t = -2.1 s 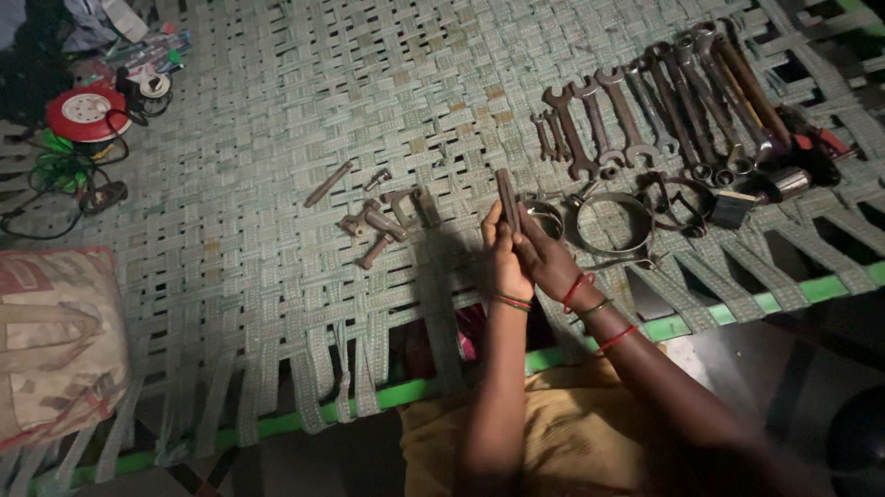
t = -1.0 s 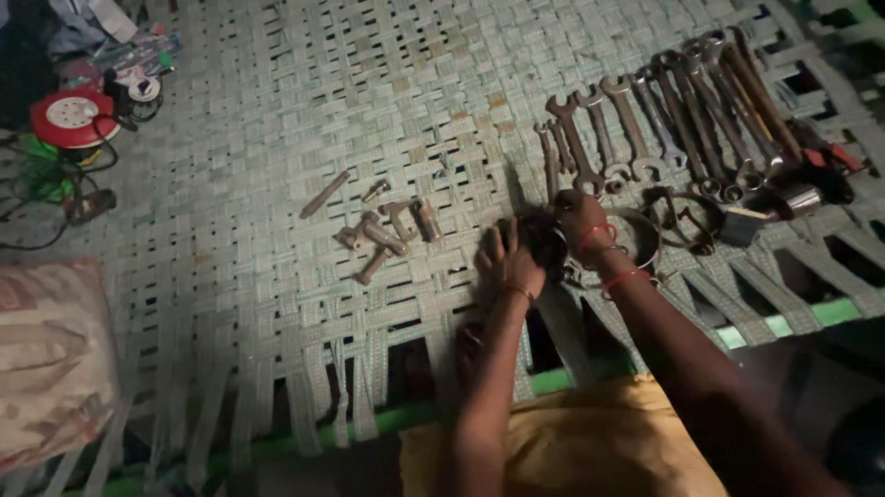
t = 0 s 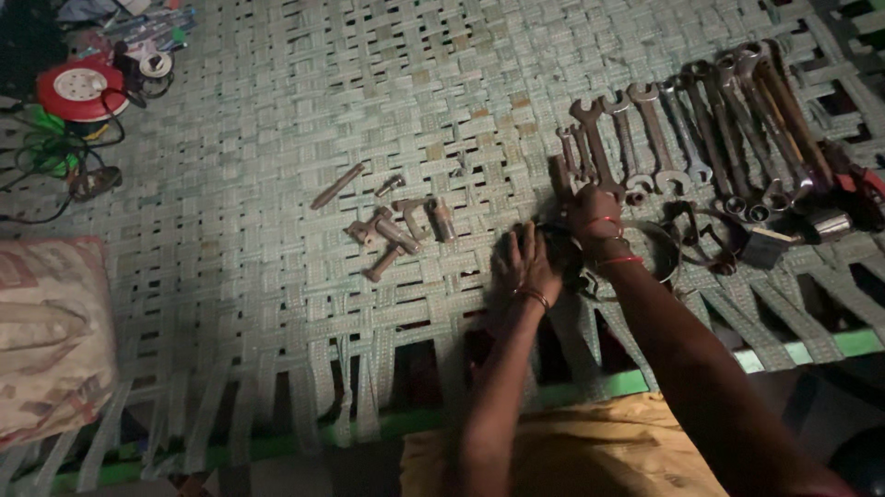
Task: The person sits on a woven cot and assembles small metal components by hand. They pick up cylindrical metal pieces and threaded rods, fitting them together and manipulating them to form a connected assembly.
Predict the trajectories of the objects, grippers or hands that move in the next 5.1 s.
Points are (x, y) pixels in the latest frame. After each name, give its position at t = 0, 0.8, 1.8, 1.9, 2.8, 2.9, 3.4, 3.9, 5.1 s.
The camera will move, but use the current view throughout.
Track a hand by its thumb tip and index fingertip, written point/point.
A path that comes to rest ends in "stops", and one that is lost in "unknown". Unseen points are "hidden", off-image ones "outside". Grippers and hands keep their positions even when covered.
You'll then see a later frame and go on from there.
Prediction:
slender rusty chisel rod: (337, 185) (337, 185) (337, 185) (337, 185) (337, 185) (337, 185) (337, 185) hidden (390, 193)
shiny cylindrical socket: (441, 220) (441, 220) (464, 224) (475, 225) (478, 225) (460, 225) (447, 217) (444, 225) (444, 225)
left hand: (562, 261)/(536, 229) (520, 244)/(518, 222) (476, 238)/(462, 221) (480, 237)/(470, 225) (492, 232)/(479, 227) (471, 227)/(452, 214) (424, 219)/(421, 201) (374, 185)/(354, 166) (406, 195)/(399, 189)
right hand: (566, 208)/(578, 204) (541, 247)/(542, 234) (546, 257)/(542, 239) (548, 257)/(542, 240) (546, 252)/(544, 234) (542, 256)/(541, 238) (527, 259)/(521, 239) (511, 270)/(508, 242) (510, 262)/(506, 241)

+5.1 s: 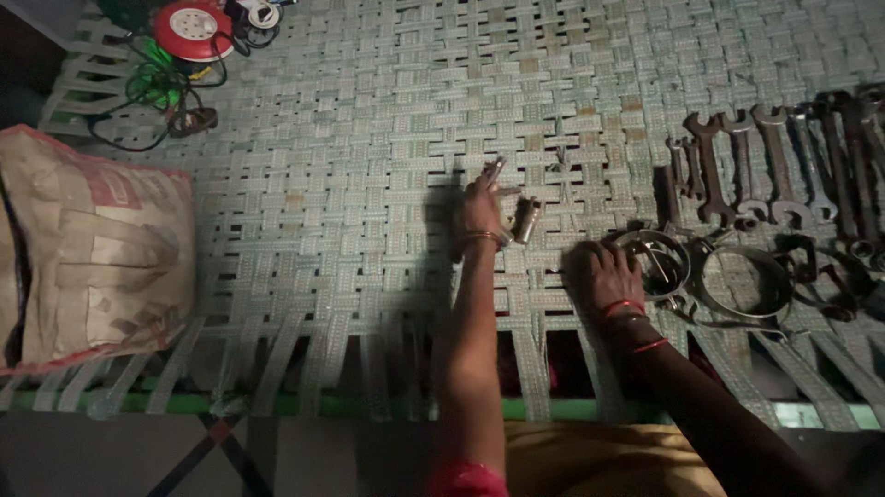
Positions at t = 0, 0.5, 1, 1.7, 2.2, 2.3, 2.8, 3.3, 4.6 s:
slender rusty chisel rod: (487, 179) (618, 217) (693, 255) (724, 277) (716, 278) (714, 285) (735, 282) (702, 274) (751, 299)
left hand: (494, 185)/(487, 177) (600, 220)/(596, 221) (660, 266)/(649, 252) (691, 293)/(692, 283) (683, 291)/(681, 277) (676, 279)/(673, 296) (688, 291)/(691, 296) (659, 278)/(659, 258) (698, 300)/(696, 294)
right hand: (591, 273)/(590, 250) (622, 237)/(617, 227) (696, 216)/(680, 221) (712, 224)/(703, 239) (698, 226)/(692, 236) (696, 236)/(687, 238) (740, 232)/(729, 242) (676, 272)/(678, 246) (737, 266)/(711, 258)

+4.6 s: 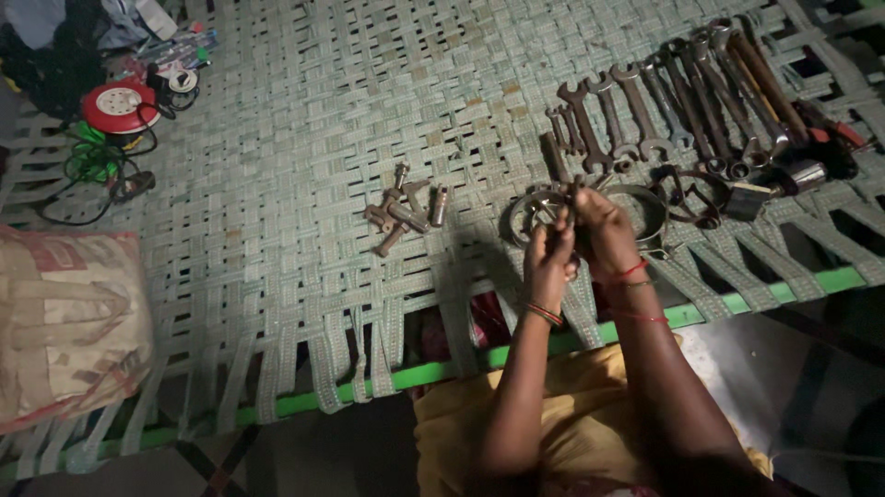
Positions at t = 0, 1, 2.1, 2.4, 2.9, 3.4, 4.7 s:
slender rusty chisel rod: (574, 213) (563, 203) (574, 191) (578, 191) (574, 193) (572, 200) (589, 198)
left hand: (569, 232)/(569, 229) (557, 232)/(555, 217) (569, 236)/(563, 223) (567, 233)/(568, 235) (548, 236)/(560, 233) (555, 227)/(568, 243) (566, 220)/(577, 212)
right hand: (581, 193)/(564, 193) (567, 221)/(554, 196) (572, 224)/(564, 208) (570, 221)/(573, 206) (555, 231)/(556, 209) (571, 214)/(560, 223) (592, 190)/(581, 200)

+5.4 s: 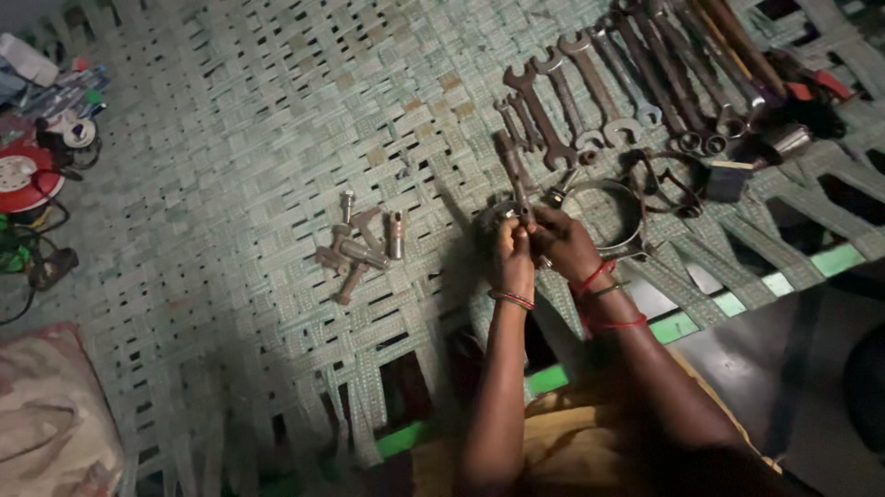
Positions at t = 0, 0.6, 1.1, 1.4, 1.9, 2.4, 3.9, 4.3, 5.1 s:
slender rusty chisel rod: (521, 196) (543, 174) (499, 134) (495, 110) (477, 107) (475, 107) (486, 113) stops
left hand: (520, 226)/(526, 224) (517, 219)/(502, 203) (526, 230)/(502, 202) (524, 225)/(507, 196) (532, 228)/(513, 195) (528, 228)/(508, 201) (515, 228)/(492, 192) (516, 229)/(493, 193) (513, 227)/(496, 198)
right hand: (529, 228)/(522, 220) (549, 201)/(545, 197) (503, 158)/(506, 149) (504, 130)/(498, 123) (490, 122)/(486, 109) (488, 147)/(479, 133) (498, 179)/(496, 150) (498, 180)/(500, 150) (509, 217)/(507, 195)

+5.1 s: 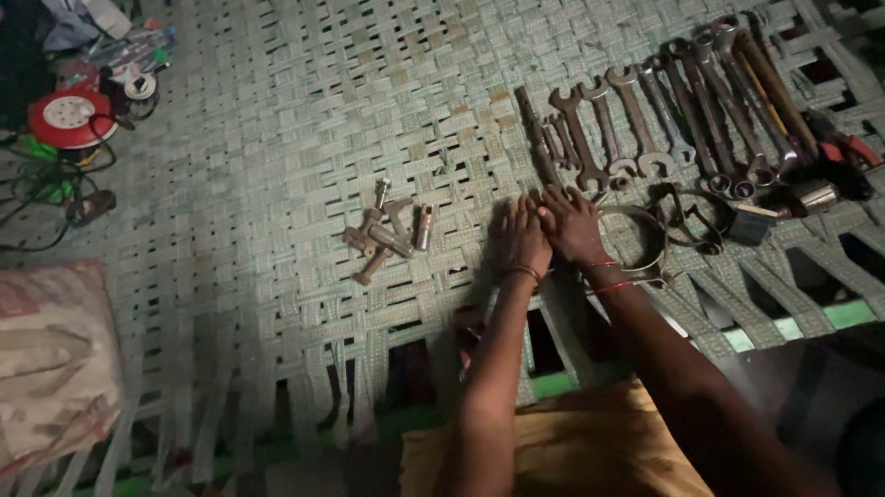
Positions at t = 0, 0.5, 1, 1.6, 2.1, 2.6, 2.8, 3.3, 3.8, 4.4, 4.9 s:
shiny cylindrical socket: (423, 228) (426, 216) (429, 216) (488, 227) (538, 229) (543, 243) (540, 224) (546, 228) (530, 233) (534, 195) (531, 189)
left hand: (542, 227)/(530, 196) (458, 233)/(449, 214) (441, 239)/(434, 212) (493, 237)/(486, 216) (529, 243)/(529, 240) (534, 256)/(536, 243) (542, 256)/(529, 240) (546, 271)/(537, 251) (536, 240)/(536, 240) (546, 207)/(538, 200) (543, 180)/(529, 177)
right hand: (541, 216)/(542, 194) (544, 250)/(537, 221) (562, 252)/(545, 229) (546, 247)/(541, 225) (543, 236)/(538, 222) (543, 243)/(540, 229) (541, 248)/(533, 240) (545, 254)/(539, 235) (544, 248)/(537, 234) (544, 228)/(551, 218) (578, 221)/(577, 208)

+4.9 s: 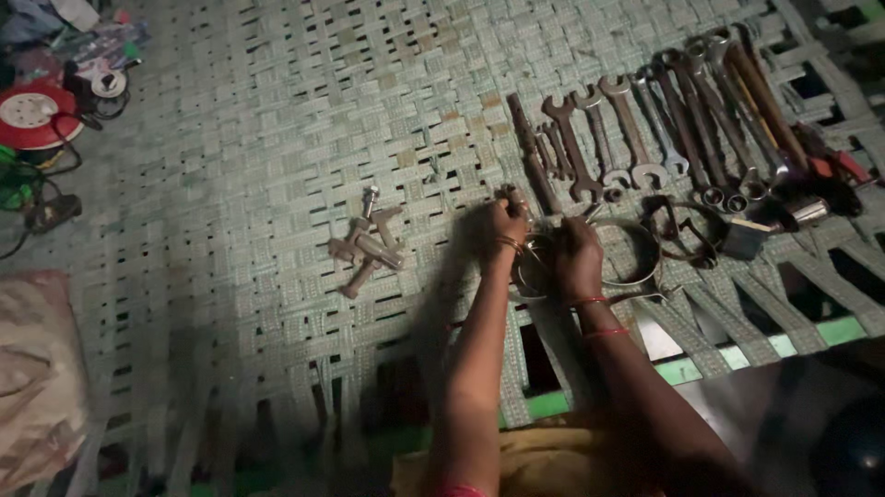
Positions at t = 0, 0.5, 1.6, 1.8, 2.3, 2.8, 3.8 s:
shiny cylindrical socket: (516, 204) (531, 195) stops
left hand: (528, 197)/(515, 193) (537, 209)/(523, 193) (544, 223)/(524, 196) (544, 223)/(525, 198) (542, 224)/(520, 196) (526, 213)/(507, 185) (533, 218)/(527, 186)
right hand: (565, 240)/(563, 228) (561, 237)/(560, 217) (553, 230)/(547, 211) (553, 230)/(547, 210) (550, 236)/(546, 214) (567, 230)/(564, 207) (561, 235)/(552, 217)

